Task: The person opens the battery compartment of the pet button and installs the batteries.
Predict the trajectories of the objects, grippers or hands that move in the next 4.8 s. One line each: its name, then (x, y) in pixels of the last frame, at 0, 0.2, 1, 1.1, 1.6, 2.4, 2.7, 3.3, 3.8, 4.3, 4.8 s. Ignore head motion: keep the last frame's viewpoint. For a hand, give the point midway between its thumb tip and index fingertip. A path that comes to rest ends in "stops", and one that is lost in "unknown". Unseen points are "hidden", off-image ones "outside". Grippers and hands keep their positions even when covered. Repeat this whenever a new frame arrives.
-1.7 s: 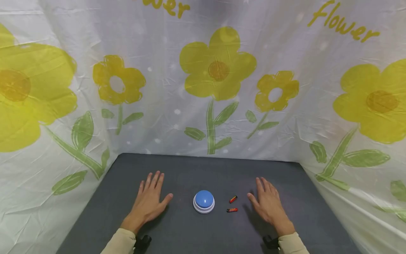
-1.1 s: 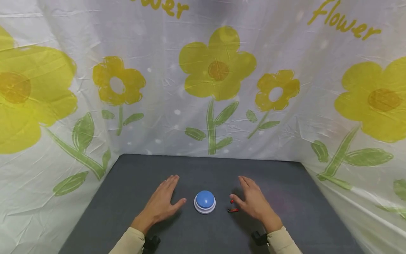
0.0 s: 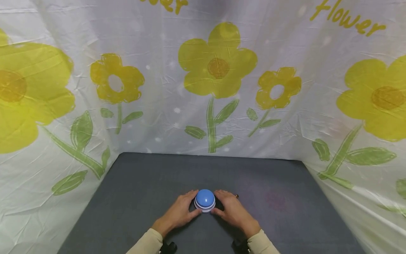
blue and white pet button: (205, 200) (205, 200) (202, 194) (202, 193) (200, 184) (200, 182) (201, 187) (200, 194) (200, 200) stops
white battery cover: hidden hidden hidden hidden hidden (200, 177) (200, 181) (199, 189) (200, 194) stops
left hand: (197, 200) (197, 200) (195, 193) (193, 191) (189, 182) (188, 179) (188, 184) (188, 194) (189, 198) stops
right hand: (208, 200) (207, 200) (206, 194) (206, 193) (206, 185) (206, 181) (206, 186) (207, 197) (207, 202) (207, 203) (202, 192)

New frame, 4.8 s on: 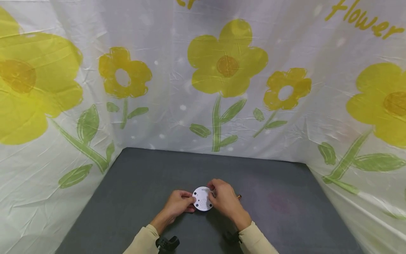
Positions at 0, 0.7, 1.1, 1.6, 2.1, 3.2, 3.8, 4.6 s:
white battery cover: (203, 193) (203, 193) (203, 194) (203, 193) (208, 188) (259, 190) (261, 204) hidden
right hand: (206, 191) (197, 191) (197, 191) (196, 192) (203, 185) (255, 188) (257, 201) (246, 196)

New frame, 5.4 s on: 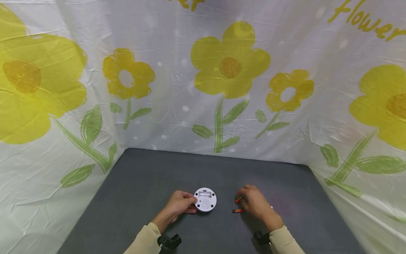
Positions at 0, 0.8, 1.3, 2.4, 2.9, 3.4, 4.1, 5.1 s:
red and black battery: (239, 200) (237, 200) (233, 188) (214, 186) (208, 192) (203, 193) stops
right hand: (236, 198) (234, 199) (228, 190) (208, 188) (205, 192) (201, 193) (208, 189) (205, 193)

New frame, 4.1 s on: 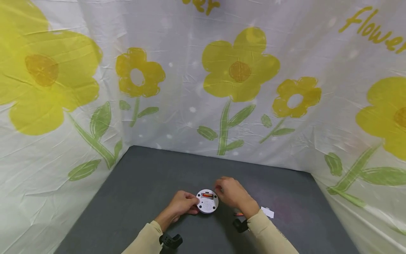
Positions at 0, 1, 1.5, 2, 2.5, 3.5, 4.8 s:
right hand: (212, 190) (208, 194) (208, 196) (208, 196) (208, 196) (227, 198) (232, 210)

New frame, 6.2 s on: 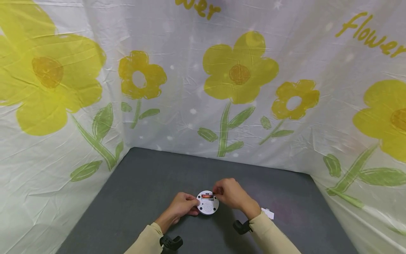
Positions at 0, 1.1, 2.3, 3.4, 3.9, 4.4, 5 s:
red and black battery: (215, 194) (204, 197) (207, 197) stops
right hand: (212, 193) (200, 196) (200, 193) (206, 194) (223, 189) (240, 191) (255, 199)

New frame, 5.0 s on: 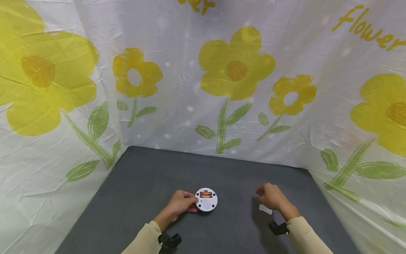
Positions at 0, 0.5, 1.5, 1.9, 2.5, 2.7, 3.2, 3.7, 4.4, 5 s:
white battery cover: (265, 209) (263, 207) (263, 207) (260, 202) (241, 185) (234, 182) (222, 182) (211, 186) (204, 191) (205, 193)
right hand: (253, 195) (258, 201) (259, 206) (255, 201) (236, 186) (230, 183) (218, 182) (207, 185) (199, 192) (201, 192)

